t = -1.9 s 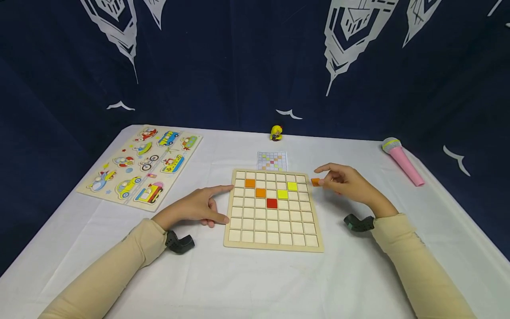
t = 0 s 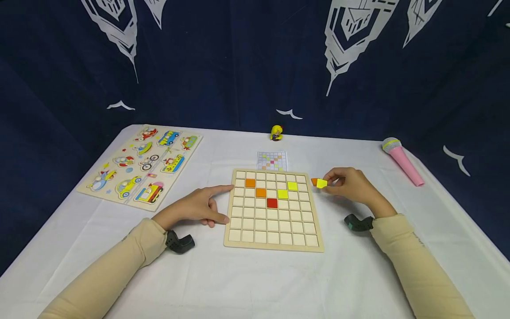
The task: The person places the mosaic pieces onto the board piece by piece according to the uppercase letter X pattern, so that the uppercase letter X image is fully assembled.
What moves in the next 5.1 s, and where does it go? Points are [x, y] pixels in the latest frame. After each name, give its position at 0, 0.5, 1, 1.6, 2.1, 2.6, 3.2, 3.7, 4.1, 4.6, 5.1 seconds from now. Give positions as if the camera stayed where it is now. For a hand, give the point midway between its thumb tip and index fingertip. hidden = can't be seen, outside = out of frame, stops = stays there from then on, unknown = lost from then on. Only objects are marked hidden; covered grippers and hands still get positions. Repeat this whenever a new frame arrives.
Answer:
bright yellow square tile: [321, 183] [303, 189] [287, 198] [270, 208] [262, 211] stops
right hand: [330, 187] [312, 193] [297, 201] [279, 212] [271, 215] [274, 207] [310, 188] [322, 178] [325, 179] [325, 183] [325, 188]

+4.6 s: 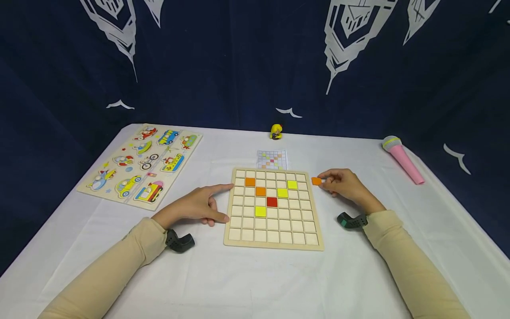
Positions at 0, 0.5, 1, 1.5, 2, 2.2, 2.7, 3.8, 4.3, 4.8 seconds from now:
orange square tile: [316, 181] [315, 184] [305, 192] [293, 205] [286, 212] stops
right hand: [325, 182] [325, 187] [315, 195] [303, 208] [296, 215] [294, 215] [299, 207] [358, 187] [366, 185] [362, 182]

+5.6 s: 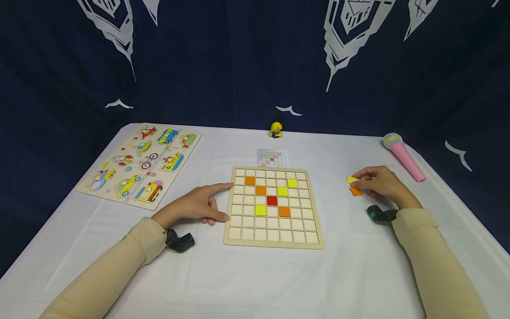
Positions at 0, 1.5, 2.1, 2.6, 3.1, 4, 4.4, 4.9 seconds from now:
pale yellow square tile: [351, 179] [306, 181] [284, 189] [266, 200] [252, 212] [248, 220] stops
right hand: [358, 181] [315, 184] [293, 191] [274, 203] [260, 214] [256, 220] [278, 204] [316, 194]

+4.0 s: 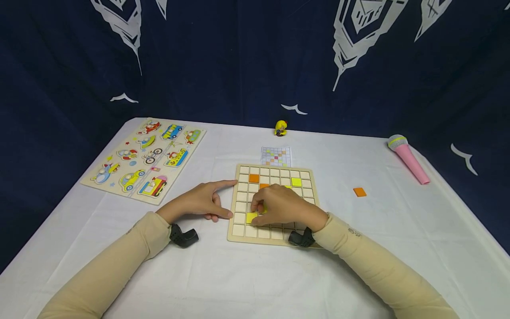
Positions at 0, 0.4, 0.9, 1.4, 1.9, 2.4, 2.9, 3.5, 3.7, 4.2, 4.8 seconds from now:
orange square tile: [359, 191] [359, 191] [359, 191] [359, 191] [359, 191] [360, 191] [360, 192] [356, 194] [353, 196] [347, 198] [335, 205]
right hand: [260, 219] [283, 203] [321, 194] [356, 180] [369, 181] [369, 191] [368, 193] [364, 196] [360, 197] [355, 200] [344, 207]

